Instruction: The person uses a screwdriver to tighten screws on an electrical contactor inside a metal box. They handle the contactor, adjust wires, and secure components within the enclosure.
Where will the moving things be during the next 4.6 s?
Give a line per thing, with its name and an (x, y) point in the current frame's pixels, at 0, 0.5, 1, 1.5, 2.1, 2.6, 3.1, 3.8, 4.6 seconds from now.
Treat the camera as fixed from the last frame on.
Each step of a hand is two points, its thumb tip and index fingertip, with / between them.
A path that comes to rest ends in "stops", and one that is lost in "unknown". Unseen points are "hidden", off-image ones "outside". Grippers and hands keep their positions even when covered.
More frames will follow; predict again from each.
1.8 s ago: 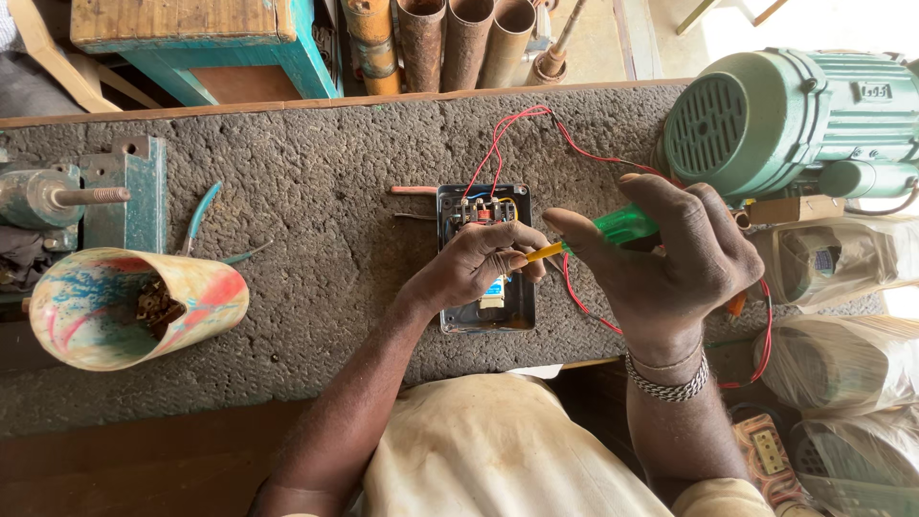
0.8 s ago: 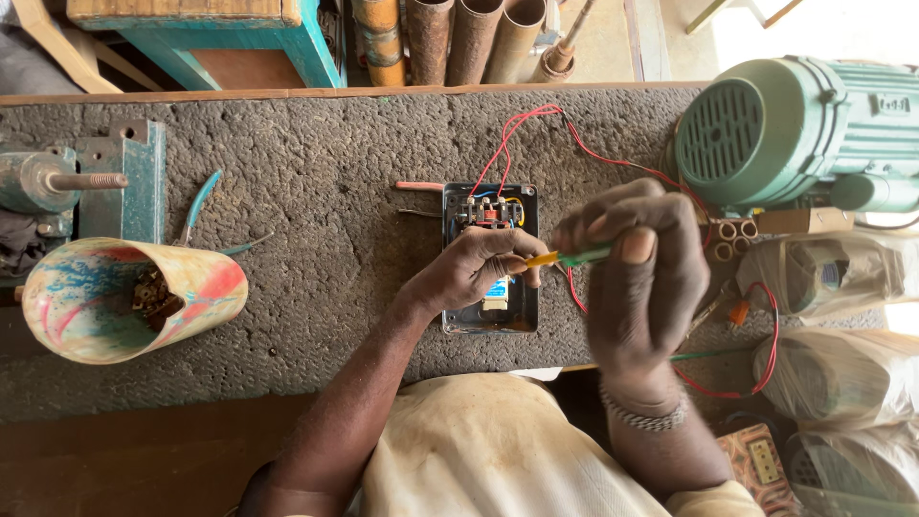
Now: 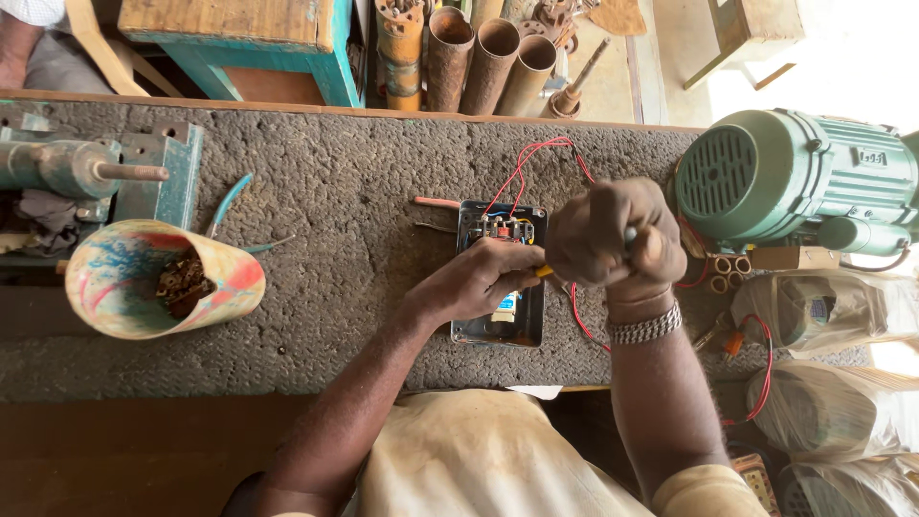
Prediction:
green-handled screwdriver with yellow shaft: (546, 270) (571, 262) (551, 253) (535, 261) (517, 263) (514, 254) (510, 245) (557, 239) (547, 240)
left hand: (539, 280)/(550, 269) (542, 280)/(561, 261) (535, 282)/(554, 272) (533, 284)/(546, 272) (534, 280)/(520, 264) (454, 265)/(444, 237) (515, 266)/(522, 241) (530, 273)/(540, 251) (532, 279)/(529, 260)
right hand: (656, 239)/(627, 253) (661, 236)/(640, 219) (627, 228)/(610, 219) (674, 255)/(634, 283) (534, 300)/(519, 264) (465, 276)/(462, 255) (526, 285)/(522, 241) (529, 252)/(522, 226) (528, 256)/(515, 228)

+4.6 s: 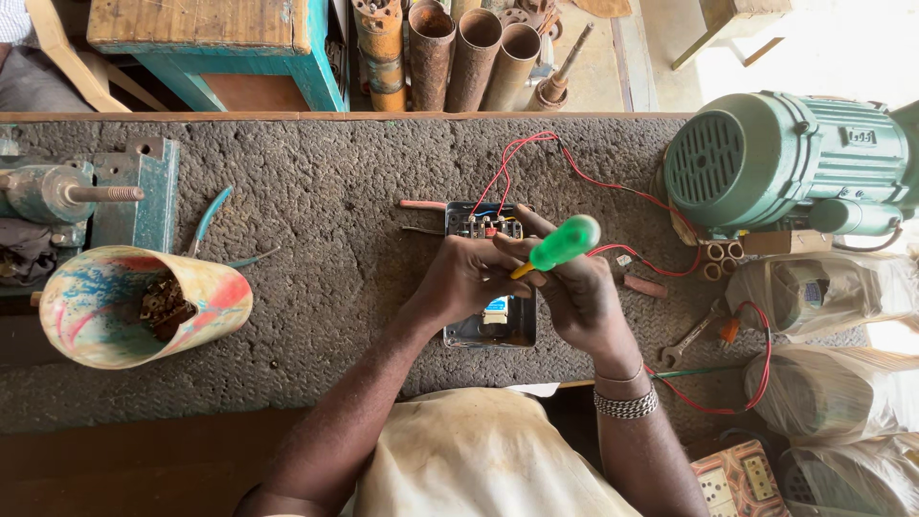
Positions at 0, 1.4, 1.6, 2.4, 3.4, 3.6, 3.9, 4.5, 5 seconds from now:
green-handled screwdriver with yellow shaft: (546, 256) (333, 262) (338, 278) stops
contactor moving-contact assembly with blue label: (495, 304) (495, 304) (500, 290) (504, 363) (521, 408) stops
left hand: (532, 293)/(528, 272) (354, 300)/(318, 294) (390, 299)/(367, 290) (442, 329)/(475, 327) (510, 382)/(507, 382) (509, 384)/(504, 387) stops
right hand: (527, 273)/(511, 246) (530, 282)/(545, 269) (478, 300)/(513, 247) (512, 385)/(538, 346) (537, 388)/(532, 391) (536, 387)/(530, 386) (533, 384)/(533, 393) stops

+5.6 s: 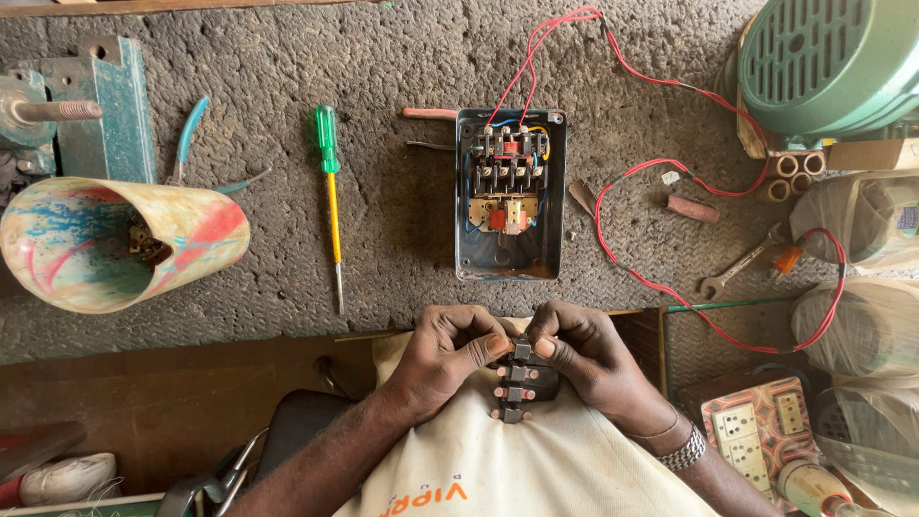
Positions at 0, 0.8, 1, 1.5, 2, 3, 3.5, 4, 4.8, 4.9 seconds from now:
contactor moving-contact assembly with blue label: (517, 378) (504, 314) (508, 295) (511, 280) (506, 281) (517, 271) (513, 272) (516, 278) (572, 295) (574, 300)
left hand: (503, 341)/(505, 350) (459, 265)/(489, 272) (453, 263)/(500, 259) (456, 264)/(497, 244) (435, 247)/(511, 256) (495, 276)/(483, 245) (487, 277)/(466, 223) (486, 278)/(471, 210) (543, 337)/(551, 243) (541, 338)/(549, 246)
right hand: (532, 343)/(543, 357) (521, 354)/(520, 287) (517, 334)/(535, 275) (503, 330)/(549, 258) (500, 350)/(530, 268) (603, 262)/(551, 248) (572, 307)/(530, 241) (572, 307)/(522, 253) (604, 302)/(556, 261) (598, 288)/(539, 274)

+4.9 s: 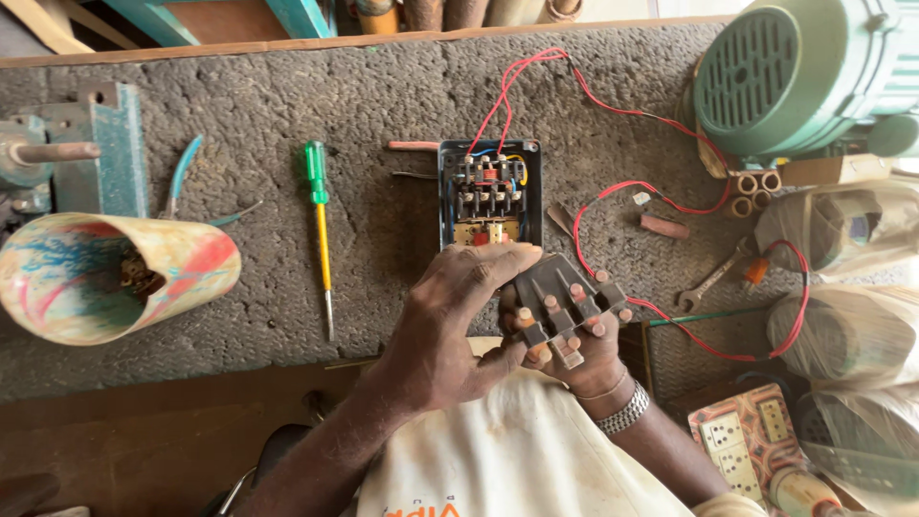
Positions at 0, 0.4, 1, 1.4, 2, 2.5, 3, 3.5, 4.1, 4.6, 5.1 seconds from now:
contactor moving-contact assembly with blue label: (560, 306) (560, 316) (531, 308) (495, 317) (588, 251) (601, 238) (622, 215) (622, 216) (580, 239) (579, 253) (537, 260)
open metal starter box with red wires: (491, 215) (491, 215) (491, 215) (491, 215) (493, 221) (520, 203) (556, 181) (559, 181) (495, 218) (493, 224) (498, 230)
left hand: (529, 338)/(530, 249) (531, 321)/(533, 270) (511, 300)/(515, 252) (496, 311)/(494, 268) (449, 268)/(441, 232) (497, 235)/(458, 168) (540, 181)/(501, 144) (552, 197)/(494, 153) (446, 275)/(439, 214) (453, 291)/(439, 235) (459, 284)/(440, 235)
right hand: (585, 299)/(528, 287) (507, 342)/(517, 322) (568, 306)/(519, 296) (543, 324)/(502, 294) (601, 261)/(583, 243) (620, 255)/(595, 244) (645, 237)/(617, 218) (644, 234)/(613, 220) (602, 255)/(577, 248) (598, 275)/(591, 257) (523, 292)/(556, 267)

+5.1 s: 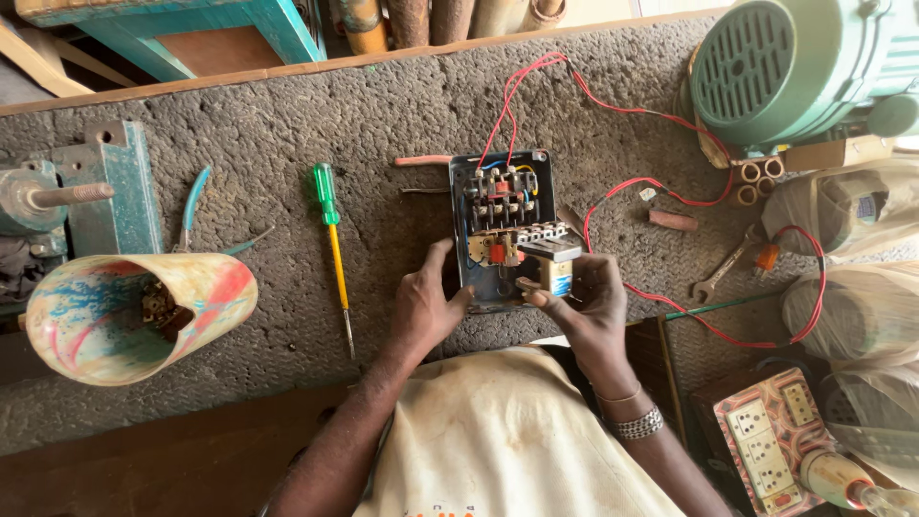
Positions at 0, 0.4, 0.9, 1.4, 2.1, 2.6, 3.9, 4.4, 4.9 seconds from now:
contactor moving-contact assembly with blue label: (550, 260) (522, 261) (523, 265) (526, 253) (511, 253) stops
left hand: (471, 289)/(448, 241) (465, 278)/(446, 237) (521, 259)/(499, 221) (457, 273)/(445, 251) (480, 265)/(473, 236) (503, 260)/(490, 225) (439, 270)/(428, 244) (455, 285)/(443, 266) (454, 284)/(438, 263)
right hand: (538, 294)/(568, 266) (502, 290)/(537, 258) (566, 266)/(552, 258) (506, 278)/(543, 250) (491, 273)/(530, 247) (501, 267)/(532, 248) (610, 255)/(616, 248) (565, 257)/(567, 250) (517, 254)/(517, 246)

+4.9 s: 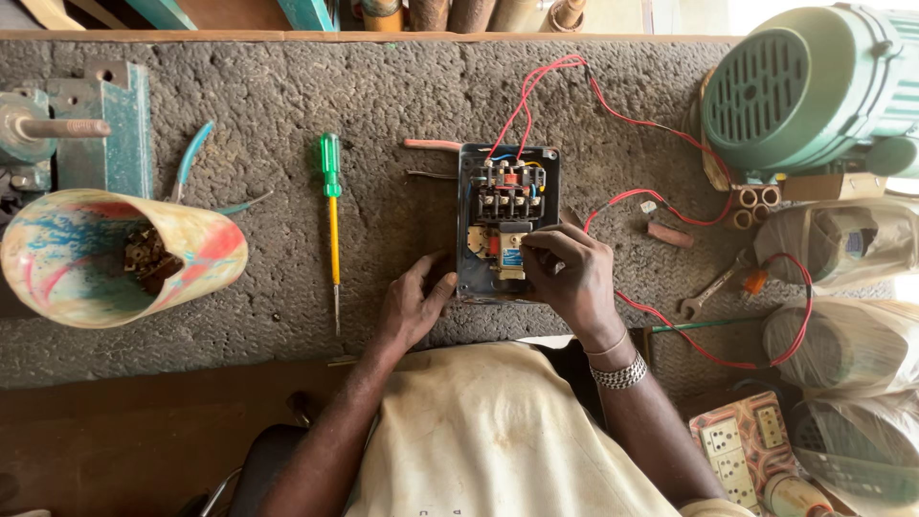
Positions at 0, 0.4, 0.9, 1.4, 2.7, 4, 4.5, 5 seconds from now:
green-handled screwdriver with yellow shaft: (333, 230) (333, 230) (333, 230) (333, 230) (333, 230) (620, 210) (619, 205) (606, 199)
left hand: (455, 273)/(438, 252) (458, 271)/(438, 248) (457, 274)/(441, 256) (457, 272)/(441, 255) (418, 257)/(409, 242) (574, 234)/(585, 226) (578, 223)/(603, 215) (570, 224)/(589, 212)
right hand: (525, 248)/(527, 240) (516, 246)/(516, 240) (511, 243)/(520, 243) (513, 245)/(516, 238) (515, 244)/(524, 241) (662, 205)/(815, 116) (645, 200)/(745, 128) (630, 195)/(712, 130)

